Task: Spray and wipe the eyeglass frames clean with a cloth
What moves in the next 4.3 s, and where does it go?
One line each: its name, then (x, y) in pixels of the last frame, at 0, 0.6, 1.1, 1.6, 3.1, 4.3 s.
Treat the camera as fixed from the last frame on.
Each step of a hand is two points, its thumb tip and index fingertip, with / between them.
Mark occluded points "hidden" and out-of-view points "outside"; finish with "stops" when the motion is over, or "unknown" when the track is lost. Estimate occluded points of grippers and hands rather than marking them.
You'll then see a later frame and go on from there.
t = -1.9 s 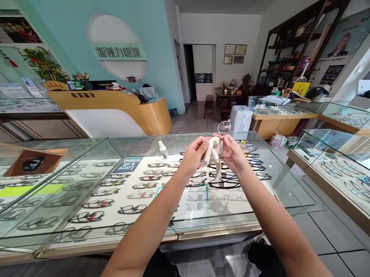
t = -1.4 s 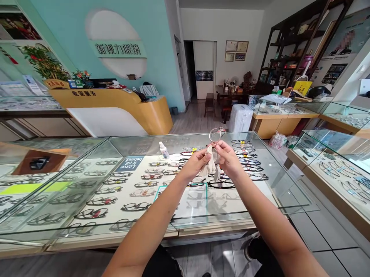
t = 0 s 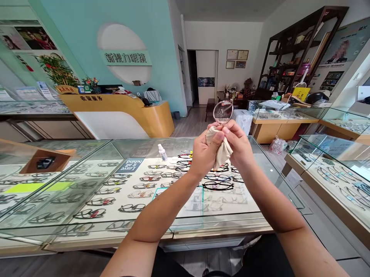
cream cleaning cloth: (220, 148) (226, 140) (227, 138) (221, 136) (217, 138) (222, 132)
clear pink round eyeglasses: (221, 123) (228, 113) (230, 114) (224, 113) (217, 128) (224, 128)
left hand: (223, 132)/(225, 130) (236, 133)/(232, 129) (228, 123)/(229, 135) (227, 122)/(226, 125) (222, 119)/(214, 129) (227, 131)/(222, 123)
right hand: (223, 129)/(224, 133) (232, 115)/(232, 123) (231, 116)/(231, 123) (226, 116)/(226, 123) (221, 138)/(223, 143) (229, 131)/(226, 136)

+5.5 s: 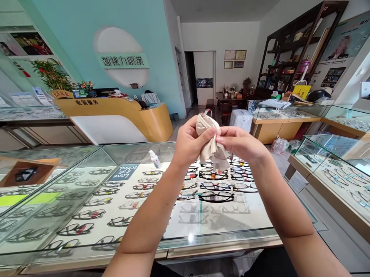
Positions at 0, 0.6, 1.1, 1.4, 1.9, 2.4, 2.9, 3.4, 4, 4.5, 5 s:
cream cleaning cloth: (210, 138) (201, 125) (195, 149) (187, 144) (195, 144) (194, 142) (176, 136) (177, 134) (177, 133) (180, 133) (180, 134)
clear pink round eyeglasses: (213, 132) (225, 121) (230, 120) (229, 126) (227, 133) (228, 133) (209, 109) (208, 109) (210, 107) (212, 109) (212, 111)
left hand: (218, 128)/(211, 126) (194, 110)/(193, 113) (196, 114)/(196, 134) (200, 128)/(194, 131) (224, 151)/(212, 112) (223, 147)/(210, 114) (204, 123)/(177, 102) (204, 121)/(181, 106) (201, 121)/(183, 105) (204, 122)/(186, 108) (206, 123)/(185, 105)
right hand: (216, 139)/(214, 142) (229, 121)/(228, 126) (235, 120)/(234, 126) (233, 125)/(234, 132) (231, 132)/(236, 141) (230, 134)/(231, 142) (228, 127)/(237, 103) (228, 122)/(238, 104) (231, 117)/(236, 102) (230, 119)/(235, 107) (225, 123)/(233, 112)

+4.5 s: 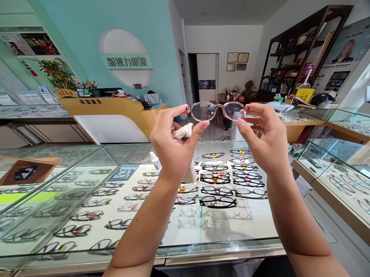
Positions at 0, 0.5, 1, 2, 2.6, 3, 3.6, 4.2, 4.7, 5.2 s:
cream cleaning cloth: (184, 136) (184, 137) (185, 137) (188, 151) (189, 151) (185, 135) (185, 137) (186, 138) stops
left hand: (209, 125)/(190, 109) (211, 126)/(190, 107) (213, 129)/(192, 105) (212, 123)/(197, 110) (213, 125)/(199, 110) (210, 123)/(192, 108) (209, 125)/(188, 104) (210, 126)/(182, 104) (212, 130)/(184, 106) (213, 131)/(185, 106)
right hand: (237, 122)/(242, 109) (232, 126)/(240, 115) (231, 126)/(239, 114) (233, 123)/(248, 107) (233, 124)/(248, 105) (235, 123)/(245, 108) (236, 122)/(249, 102) (231, 124)/(241, 99) (256, 114)/(248, 104) (255, 111)/(250, 106)

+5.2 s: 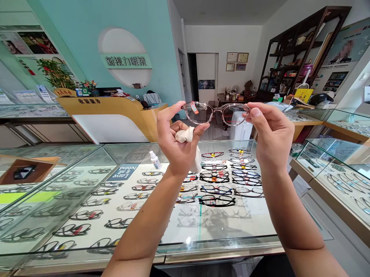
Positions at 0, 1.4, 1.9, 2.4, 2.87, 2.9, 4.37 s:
cream cleaning cloth: (186, 138) (190, 144) (194, 156) (199, 157) (199, 158) (199, 158) (189, 170)
clear pink round eyeglasses: (217, 113) (218, 114) (220, 112) (218, 112) (218, 114) (218, 114) (250, 141)
left hand: (212, 130)/(185, 106) (213, 133)/(185, 106) (214, 127)/(189, 104) (207, 125)/(188, 107) (212, 125)/(189, 113) (213, 125)/(189, 113) (227, 136)/(213, 140)
right hand: (253, 111)/(248, 106) (253, 110)/(246, 110) (252, 108)/(246, 108) (248, 109)/(243, 115) (246, 109)/(243, 114) (245, 109)/(242, 114) (248, 161)/(250, 160)

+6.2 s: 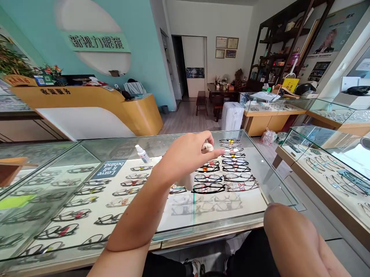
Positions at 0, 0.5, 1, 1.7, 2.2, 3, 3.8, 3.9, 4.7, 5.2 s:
cream cleaning cloth: (188, 175) (193, 174) (183, 177) (177, 182) (177, 181) (187, 162) (183, 162) (183, 162) (181, 160) (179, 160)
dark purple round eyeglasses: (238, 177) (238, 177) (238, 177) (238, 176) (225, 144) (218, 138) (214, 134) (213, 133) (211, 132) (211, 131)
left hand: (226, 150)/(212, 152) (228, 150)/(213, 152) (221, 150)/(207, 151) (216, 153)/(201, 152) (213, 150)/(200, 157) (220, 144)/(213, 142) (211, 137)/(209, 138) (211, 137)/(209, 137) (209, 136)/(207, 135) (209, 137)/(205, 136)

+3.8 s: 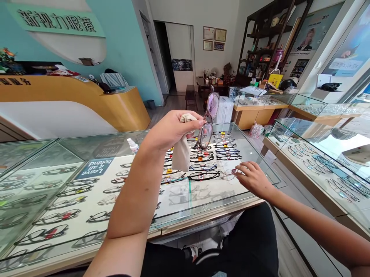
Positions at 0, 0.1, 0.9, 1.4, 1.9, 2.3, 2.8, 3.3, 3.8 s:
cream cleaning cloth: (182, 148) (181, 148) (179, 146) (178, 145) (177, 145) (176, 146) (174, 145) (173, 145) (169, 143)
dark purple round eyeglasses: (209, 121) (208, 120) (206, 119) (206, 118) (205, 118) (205, 119) (206, 117) (204, 116) (200, 114)
left hand: (207, 123)/(204, 125) (206, 123)/(204, 125) (204, 123)/(202, 123) (205, 123)/(201, 124) (203, 121)/(200, 124) (205, 123)/(200, 124) (203, 121)/(200, 124) (202, 122)/(199, 124) (199, 118)/(195, 121)
right hand: (238, 175)/(235, 175) (238, 172)/(235, 173) (235, 168)/(234, 168) (228, 156)/(227, 156) (228, 155)/(228, 157) (228, 149)/(228, 150) (225, 144)/(224, 145) (225, 144)/(224, 145) (224, 135)/(222, 136)

